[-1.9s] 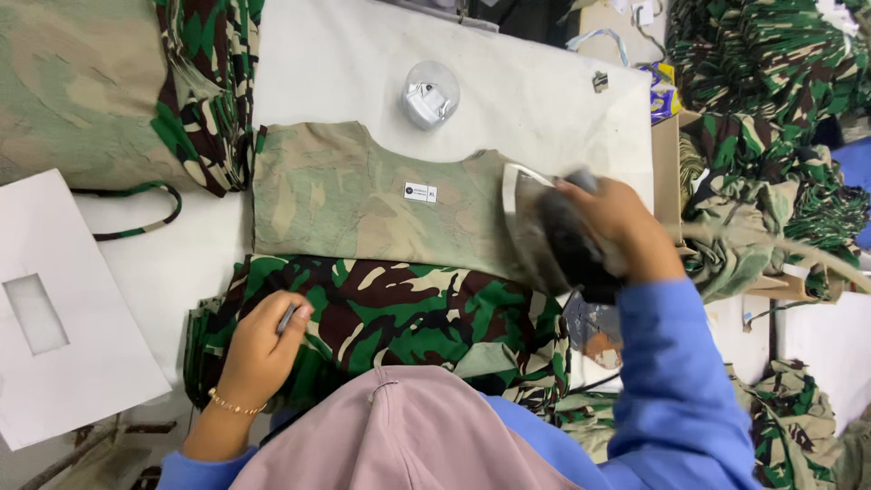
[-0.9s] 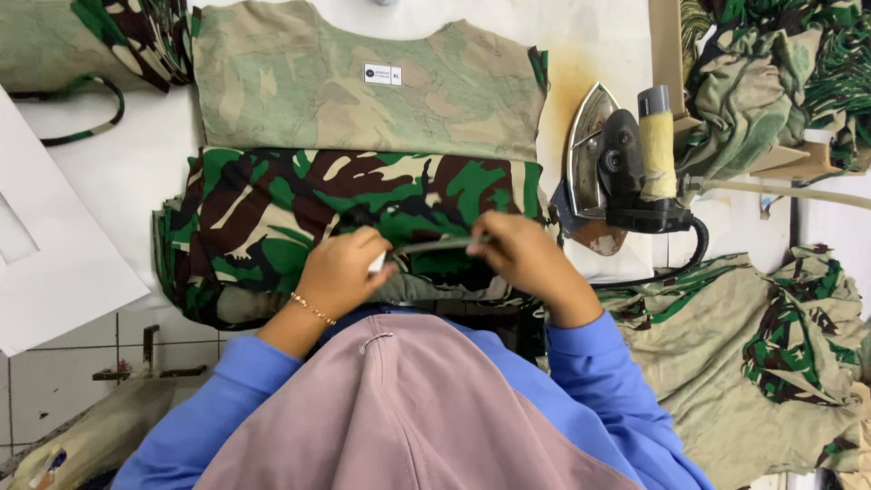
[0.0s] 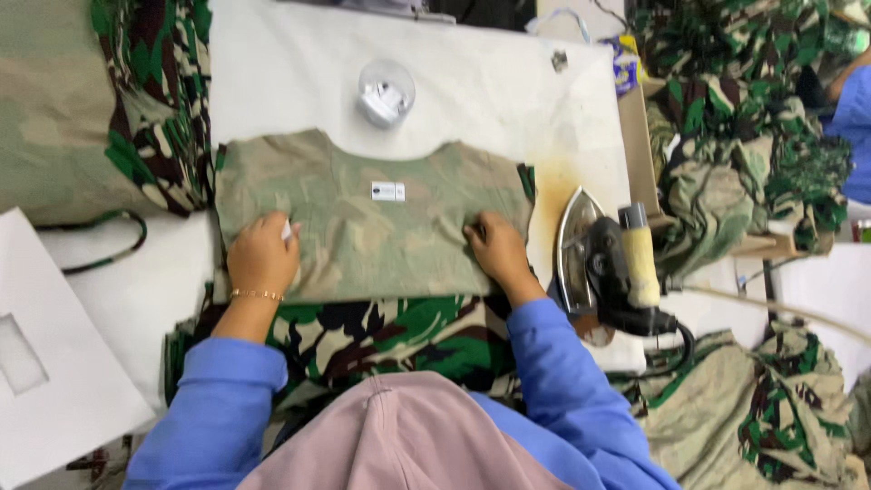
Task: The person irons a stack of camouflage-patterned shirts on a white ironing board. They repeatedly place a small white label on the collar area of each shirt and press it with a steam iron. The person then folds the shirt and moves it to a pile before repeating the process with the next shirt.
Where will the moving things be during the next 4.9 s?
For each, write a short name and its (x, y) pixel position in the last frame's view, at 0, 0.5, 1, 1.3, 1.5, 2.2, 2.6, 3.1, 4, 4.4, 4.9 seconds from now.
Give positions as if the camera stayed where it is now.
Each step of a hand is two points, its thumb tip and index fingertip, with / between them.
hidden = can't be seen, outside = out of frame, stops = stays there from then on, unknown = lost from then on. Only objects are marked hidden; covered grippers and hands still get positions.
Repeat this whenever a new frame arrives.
bunch of small white labels: (287, 230) (280, 151) (346, 226) (350, 223) (261, 157) (327, 213) (369, 308) (376, 338) (327, 220) (356, 178) (361, 184)
camouflage shirt panel: (378, 256) (376, 206) (378, 202) (379, 204) (378, 202) (383, 205) (371, 200) stops
small white size label: hidden hidden hidden hidden hidden hidden hidden hidden (405, 198) (388, 180) (386, 185)
left hand: (295, 224)/(284, 224) (290, 146)/(277, 143) (342, 235)/(342, 222) (343, 229)/(348, 216) (263, 171)/(263, 136) (345, 212)/(336, 192) (359, 266)/(396, 275) (364, 292)/(407, 307) (357, 228)/(347, 222) (367, 189)/(366, 162) (371, 194)/(370, 170)
right hand: (469, 223)/(476, 216) (470, 152)/(478, 147) (436, 230)/(439, 226) (428, 227)/(430, 210) (406, 221)/(409, 179) (473, 191)/(481, 161) (368, 308)/(368, 280) (377, 333)/(391, 318) (412, 192)/(393, 166) (396, 187)/(399, 159) (396, 193)/(396, 172)

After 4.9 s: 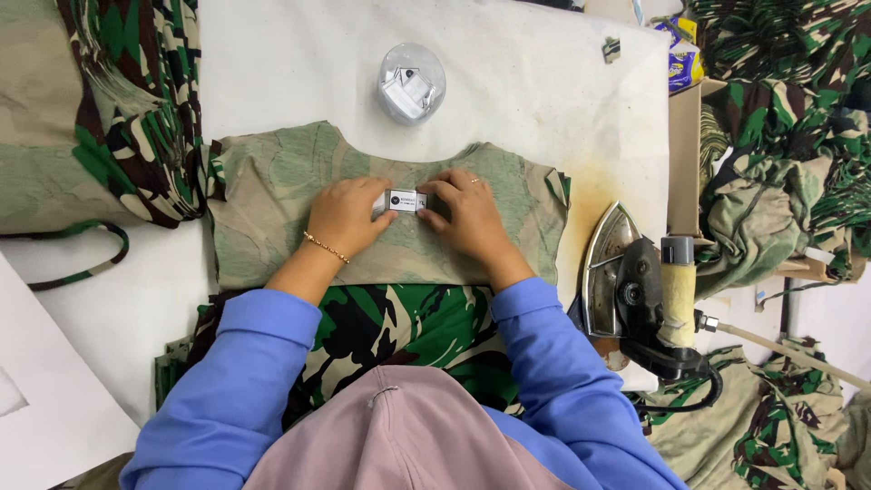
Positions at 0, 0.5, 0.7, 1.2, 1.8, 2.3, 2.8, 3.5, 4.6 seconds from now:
steam iron: (640, 290) (640, 290) (640, 290) (634, 288) (432, 220) (521, 233) (639, 283) stops
bunch of small white labels: (380, 201) (378, 203) (374, 204) (244, 317) (304, 245) (307, 231) (310, 236) (371, 390) (263, 391)
camouflage shirt panel: (397, 327) (397, 327) (397, 327) (397, 327) (397, 327) (397, 327) (397, 327) (388, 326) (383, 339)
left hand: (390, 214)/(391, 186) (389, 213)/(390, 186) (387, 219)/(386, 187) (270, 306)/(276, 285) (310, 237)/(297, 234) (312, 228)/(297, 222) (312, 240)/(304, 236) (377, 405)/(375, 386) (278, 391)/(279, 386)
right hand: (419, 218)/(421, 193) (419, 217)/(420, 192) (424, 225)/(428, 194) (649, 262)/(663, 263) (402, 211)/(432, 183) (502, 200)/(536, 187) (648, 256)/(678, 252) (430, 409)/(432, 372) (515, 367)/(510, 368)

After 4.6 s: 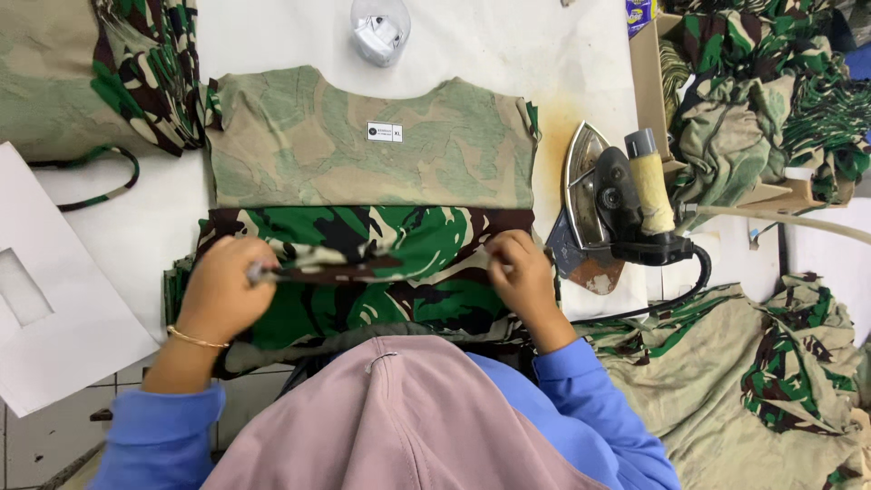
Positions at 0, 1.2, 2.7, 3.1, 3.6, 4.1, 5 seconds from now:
bunch of small white labels: (255, 274) (265, 270) (189, 152) (221, 110) (236, 117) (341, 170) (365, 195)
camouflage shirt panel: (370, 259) (378, 249) (370, 183) (371, 151) (367, 146) stops
left hand: (269, 276)/(269, 269) (283, 277)/(279, 274) (227, 163)/(221, 139) (230, 120)/(248, 93) (235, 125)/(241, 92) (336, 176)/(334, 169) (351, 169)/(387, 161)
right hand: (487, 254)/(480, 252) (504, 253)/(500, 229) (512, 162)/(504, 148) (486, 128)/(480, 95) (482, 134)/(479, 103) (398, 189)/(399, 181) (419, 173)/(416, 155)

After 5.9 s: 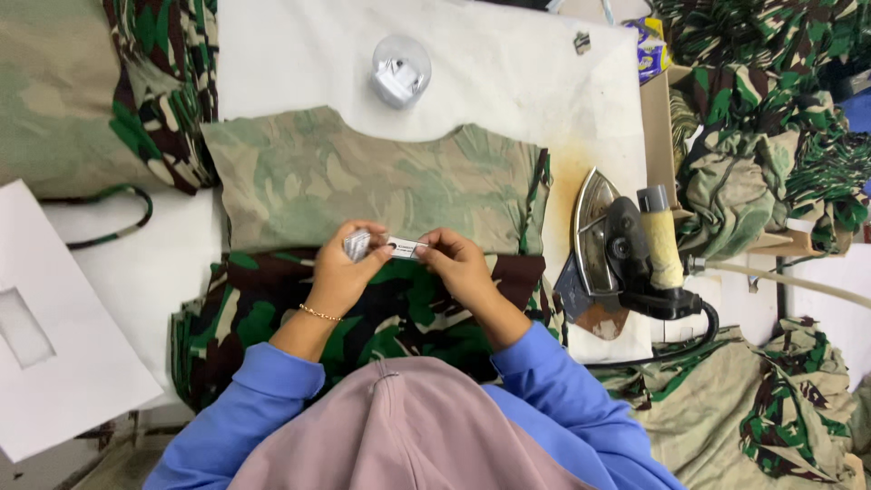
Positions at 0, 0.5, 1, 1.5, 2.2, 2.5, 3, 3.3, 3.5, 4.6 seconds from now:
steam iron: (626, 244) (626, 244) (626, 244) (625, 243) (419, 177) (451, 191) (625, 245) stops
bunch of small white labels: (355, 245) (374, 169) (373, 169) (232, 212) (233, 256) (254, 256) (257, 289) (386, 318) (385, 317) (360, 356)
camouflage shirt panel: (395, 310) (395, 310) (395, 310) (395, 310) (395, 310) (395, 310) (395, 310) (395, 310) (380, 288) (381, 303)
small white size label: (406, 249) (398, 170) stops
left hand: (389, 247)/(378, 227) (385, 186)/(380, 155) (385, 183)/(381, 159) (267, 211)/(255, 186) (256, 241)/(264, 241) (272, 243)/(277, 240) (281, 280)/(287, 278) (388, 324)/(389, 315) (390, 327)/(386, 317) (380, 362)/(371, 361)
right hand: (421, 246)/(422, 241) (408, 181)/(412, 155) (410, 185)/(412, 159) (627, 215)/(654, 219) (389, 136)/(420, 125) (424, 141)/(458, 138) (632, 193)/(659, 208) (534, 262)/(542, 255) (415, 360)/(420, 339) (455, 371)/(457, 367)

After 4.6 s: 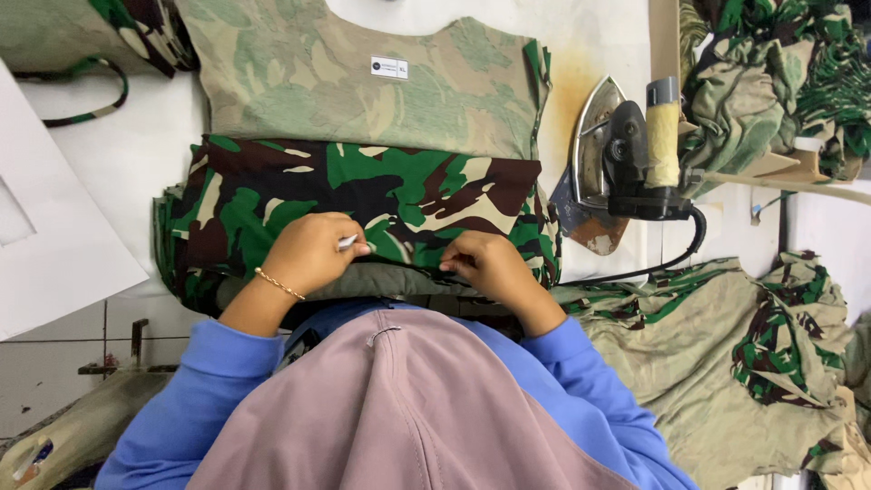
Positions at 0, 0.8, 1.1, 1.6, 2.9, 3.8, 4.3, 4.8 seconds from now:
bunch of small white labels: (346, 242) (317, 235) (209, 235) (178, 207) (245, 29) (323, 61) (312, 31) (343, 143)
camouflage shirt panel: (370, 207) (373, 205) (371, 211) (378, 207) (375, 106) (368, 89) stops
left hand: (365, 249)/(357, 249) (311, 238)/(315, 231) (216, 245)/(223, 235) (189, 213)/(212, 202) (264, 30)/(252, 18) (310, 44)/(318, 48) (308, 28)/(322, 17) (341, 151)/(354, 122)
right hand: (443, 265)/(446, 262) (467, 257)/(467, 236) (517, 258)/(511, 248) (576, 222)/(567, 214) (491, 59)/(505, 47) (421, 80)/(420, 41) (421, 86)/(422, 47) (452, 133)/(455, 107)

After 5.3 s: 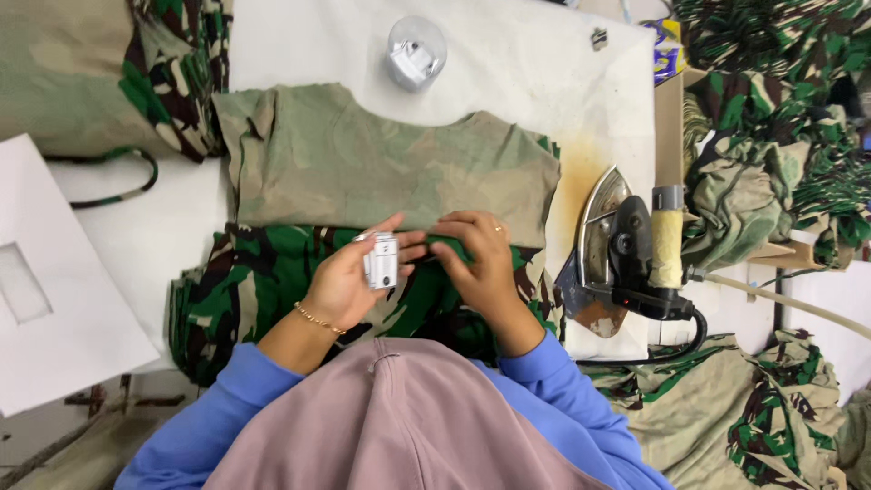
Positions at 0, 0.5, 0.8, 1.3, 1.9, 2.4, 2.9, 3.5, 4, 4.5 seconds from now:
steam iron: (631, 248) (631, 248) (631, 248) (631, 248) (631, 248) (631, 248) (631, 248) (631, 248) (631, 249) (471, 171)
bunch of small white labels: (381, 260) (394, 269) (395, 274) (394, 270) (401, 262) (332, 208) (383, 150) (380, 149) (259, 199) (262, 238)
small white size label: hidden hidden hidden hidden hidden (423, 202) (410, 147) (408, 147) (401, 146) (401, 146)
left hand: (377, 239)/(403, 218) (388, 243)/(415, 223) (394, 242)/(416, 221) (393, 240)/(420, 222) (401, 237)/(422, 217) (367, 215)/(363, 206) (396, 166)/(395, 138) (389, 166)/(391, 139) (290, 204)/(282, 172) (276, 224)/(296, 211)
right hand: (433, 244)/(435, 227) (405, 270)/(411, 251) (403, 271)/(406, 252) (396, 263)/(400, 244) (411, 257)/(418, 257) (437, 201)/(440, 201) (418, 167)/(422, 142) (421, 168)/(425, 142) (651, 211)/(659, 220) (452, 155)/(477, 128)

